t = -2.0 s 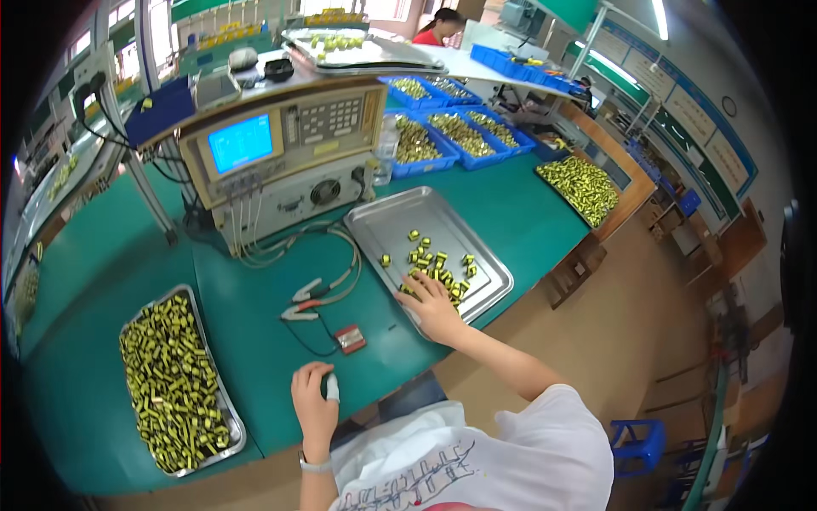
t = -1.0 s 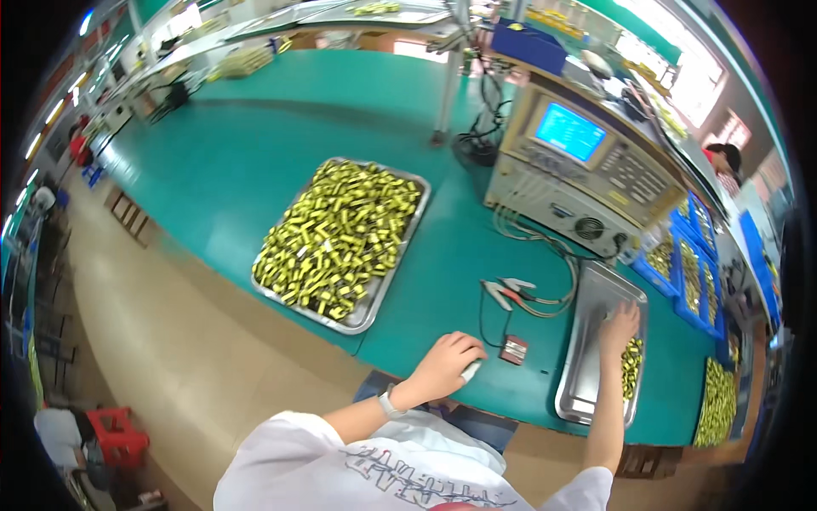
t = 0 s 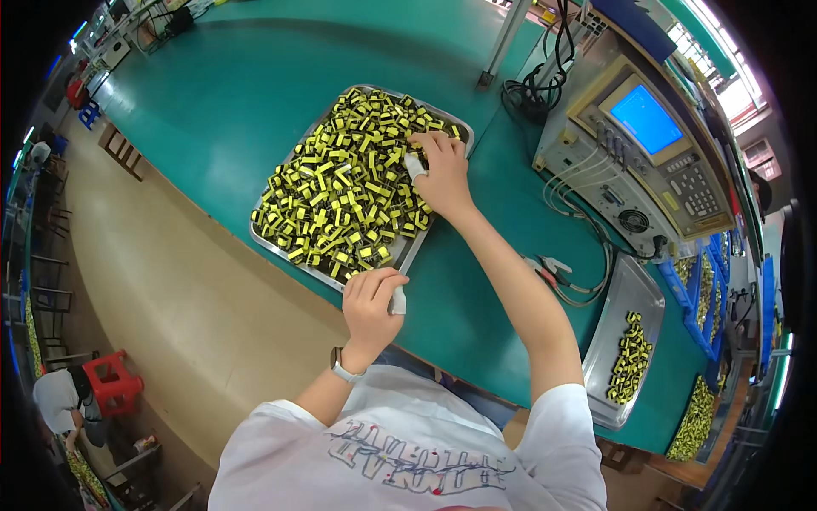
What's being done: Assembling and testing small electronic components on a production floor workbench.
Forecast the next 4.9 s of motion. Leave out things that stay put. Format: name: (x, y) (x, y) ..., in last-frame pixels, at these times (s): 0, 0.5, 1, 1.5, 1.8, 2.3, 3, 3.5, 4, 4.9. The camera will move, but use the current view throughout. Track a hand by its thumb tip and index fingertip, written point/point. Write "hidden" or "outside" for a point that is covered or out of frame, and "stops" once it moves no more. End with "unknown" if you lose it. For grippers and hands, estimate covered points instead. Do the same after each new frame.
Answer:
handful of yellow-black transformers: (428, 148) (424, 166) (418, 168) (419, 171) (436, 188) (458, 226) (478, 218) (478, 218) (459, 236) (474, 300)
left hand: (398, 288)/(403, 281) (397, 285)/(404, 280) (397, 292)/(405, 281) (398, 289)/(405, 282) (399, 291)/(406, 284) (398, 293)/(405, 284) (397, 294)/(405, 283) (397, 289)/(404, 282) (423, 316)/(428, 300) (456, 341)/(457, 304)
right hand: (418, 165)/(416, 140) (419, 187)/(408, 157) (415, 186)/(406, 157) (405, 183)/(407, 160) (421, 193)/(426, 176) (442, 243)/(447, 213) (422, 229)/(408, 178) (424, 227)/(419, 191) (468, 227)/(468, 204) (475, 283)/(477, 251)

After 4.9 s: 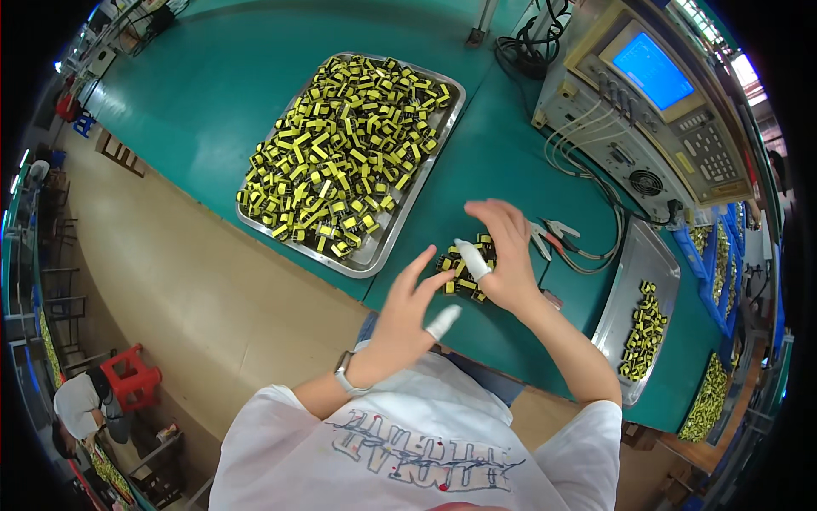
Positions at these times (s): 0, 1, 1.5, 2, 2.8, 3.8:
handful of yellow-black transformers: hidden (379, 195) (374, 199) (377, 193) (423, 196) (475, 230)
left hand: (451, 313)/(450, 273) (353, 247)/(366, 199) (342, 243)/(358, 197) (343, 243)/(365, 209) (347, 237)/(370, 221) (327, 234)/(359, 227)
right hand: (468, 250)/(467, 215) (389, 216)/(363, 184) (394, 228)/(350, 185) (391, 226)/(355, 191) (433, 213)/(406, 193) (475, 250)/(460, 226)

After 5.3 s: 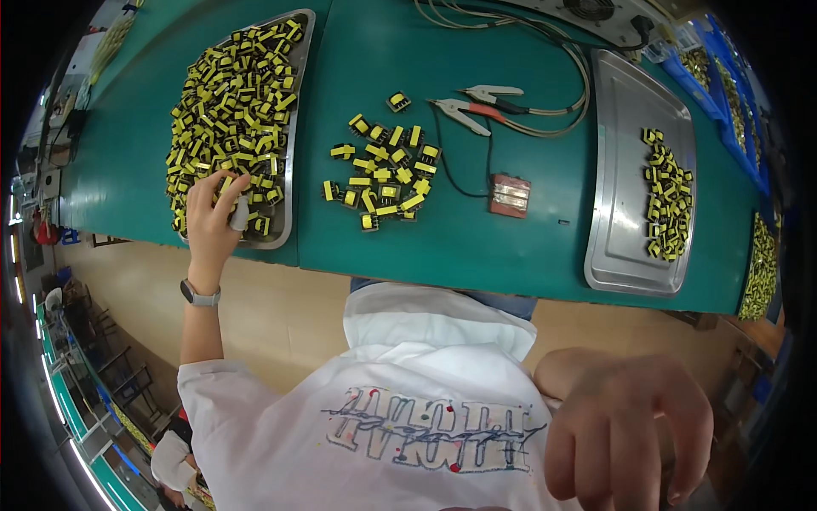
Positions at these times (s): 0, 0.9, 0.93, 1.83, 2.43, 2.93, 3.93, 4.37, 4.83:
small handful of yellow-black transformers: (226, 195) (237, 204) (236, 206) (448, 257) (457, 230) (462, 238) (462, 241) (480, 240) (468, 237)
bunch of yellow-black transformers: hidden hidden hidden hidden (495, 257) (518, 271) (535, 201) (539, 215) (518, 249)
left hand: (233, 196)/(245, 175) (246, 204)/(260, 185) (245, 206)/(259, 186) (451, 259)/(471, 256) (465, 251)/(479, 228) (475, 250)/(479, 229) (467, 253)/(480, 232) (480, 246)/(499, 225) (483, 257)/(503, 229)
right hand: (691, 499)/(687, 502) (684, 480)/(676, 497) (674, 484)/(668, 494) (513, 244)/(513, 215) (500, 269)/(495, 241) (509, 288)/(524, 270) (533, 218)/(535, 191) (533, 231)/(534, 199) (491, 249)/(498, 227)

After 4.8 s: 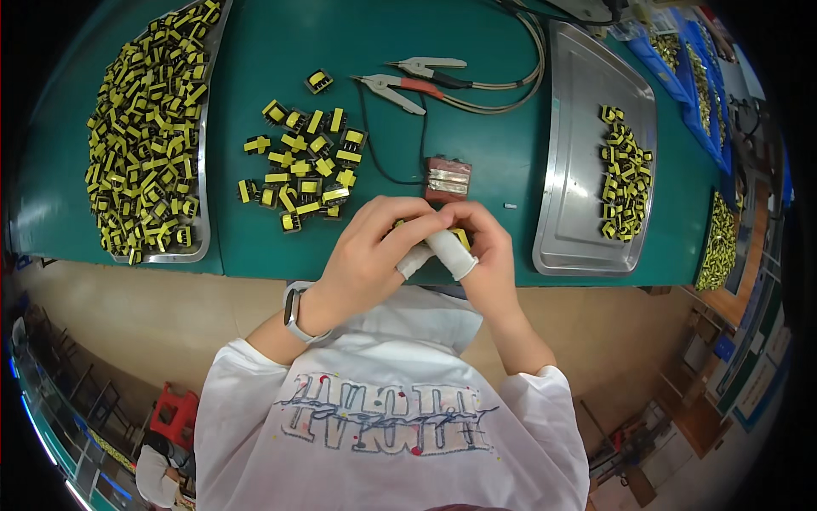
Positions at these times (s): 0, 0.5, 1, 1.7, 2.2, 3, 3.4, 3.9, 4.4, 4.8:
small handful of yellow-black transformers: (403, 230) (394, 230) (417, 253) (381, 238) (416, 248) (371, 247) (374, 246) (369, 241) (369, 241) hidden
bunch of yellow-black transformers: (460, 239) (479, 186) (467, 228) (486, 200) (455, 245) (490, 202) (487, 175) (585, 200) (570, 202) (570, 202)
yellow-black transformer: (318, 82) (318, 82) (318, 82) (318, 82) (318, 82) (318, 82) (318, 82) (318, 82) (343, 115) hidden
left hand: (421, 248)/(442, 220) (391, 243)/(416, 218) (425, 266)/(423, 246) (396, 245)/(397, 211) (421, 259)/(425, 232) (394, 267)/(406, 253) (375, 254)/(379, 229) (373, 207)/(367, 176) (368, 152)/(364, 122) (378, 186)/(389, 172)
right hand: (429, 240)/(437, 215) (475, 179)/(474, 174) (483, 197)/(447, 211) (469, 202)/(469, 183) (465, 214)/(434, 223) (455, 191)/(464, 196) (458, 162)/(478, 183) (563, 184)/(574, 184) (458, 232)/(485, 201) (388, 255)/(381, 230)

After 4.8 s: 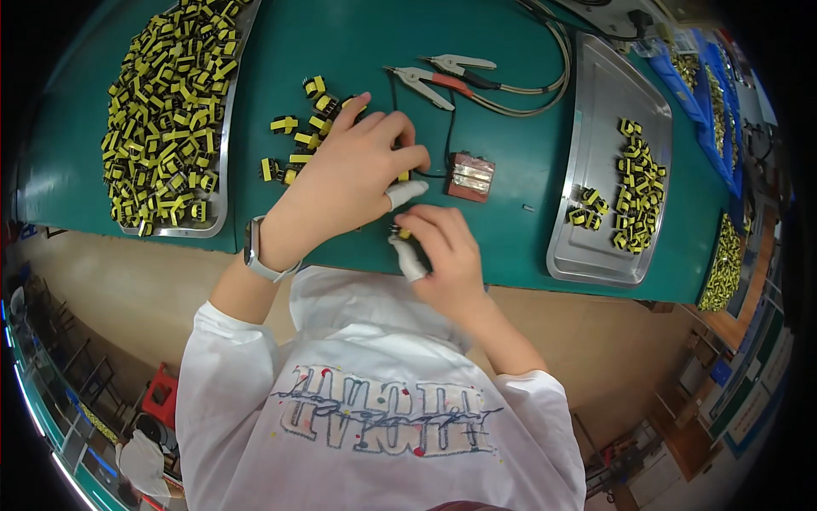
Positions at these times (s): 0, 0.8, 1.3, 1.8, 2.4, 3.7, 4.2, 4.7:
bunch of yellow-black transformers: (402, 231) (492, 211) (502, 183) (502, 192) (461, 237) (504, 203) (510, 197) (468, 237)
left hand: (401, 177)/(413, 164) (423, 235)/(431, 211) (404, 209)/(427, 169) (399, 208)/(430, 179) (446, 242)/(454, 220) (394, 232)/(416, 198) (385, 216)/(396, 196) (419, 234)/(443, 207)
right hand: (405, 247)/(401, 221) (490, 200)/(489, 192) (505, 176)/(501, 170) (492, 180)/(494, 176) (468, 213)/(451, 207) (485, 200)/(492, 176) (498, 203)/(497, 180) (422, 257)/(450, 220)

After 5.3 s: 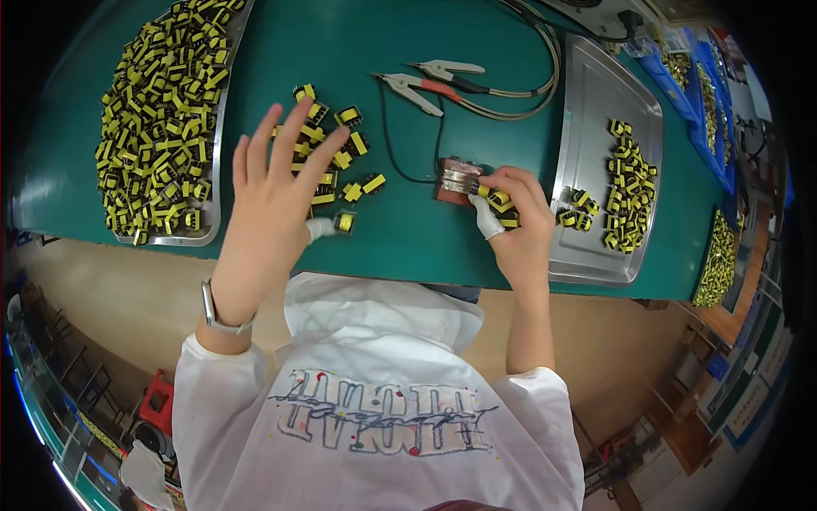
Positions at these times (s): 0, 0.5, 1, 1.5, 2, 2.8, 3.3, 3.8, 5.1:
bunch of yellow-black transformers: (499, 206) (584, 220) (576, 218) stops
yellow-black transformer: (345, 222) (361, 232) (367, 223) (402, 228) (414, 236) (487, 194) (454, 228) (493, 196) (506, 196)
yellow-black transformer: (263, 179) (263, 179) (263, 179) (262, 182) (255, 201) (406, 236) (433, 223) (482, 189) (496, 197)
left hand: (287, 202)/(340, 135) (349, 220)/(371, 119) (317, 217)/(391, 179) (262, 210)/(272, 160) (256, 215)/(256, 191) (403, 245)/(426, 237) (411, 237)/(437, 199) (388, 212)/(428, 185) (359, 207)/(397, 189)
right hand: (481, 204)/(488, 183) (575, 208)/(592, 199) (421, 233)/(439, 204) (404, 240)/(405, 219) (412, 248)/(413, 223) (482, 180)/(489, 180) (450, 223)/(446, 200) (490, 183)/(486, 176) (485, 180)/(485, 183)

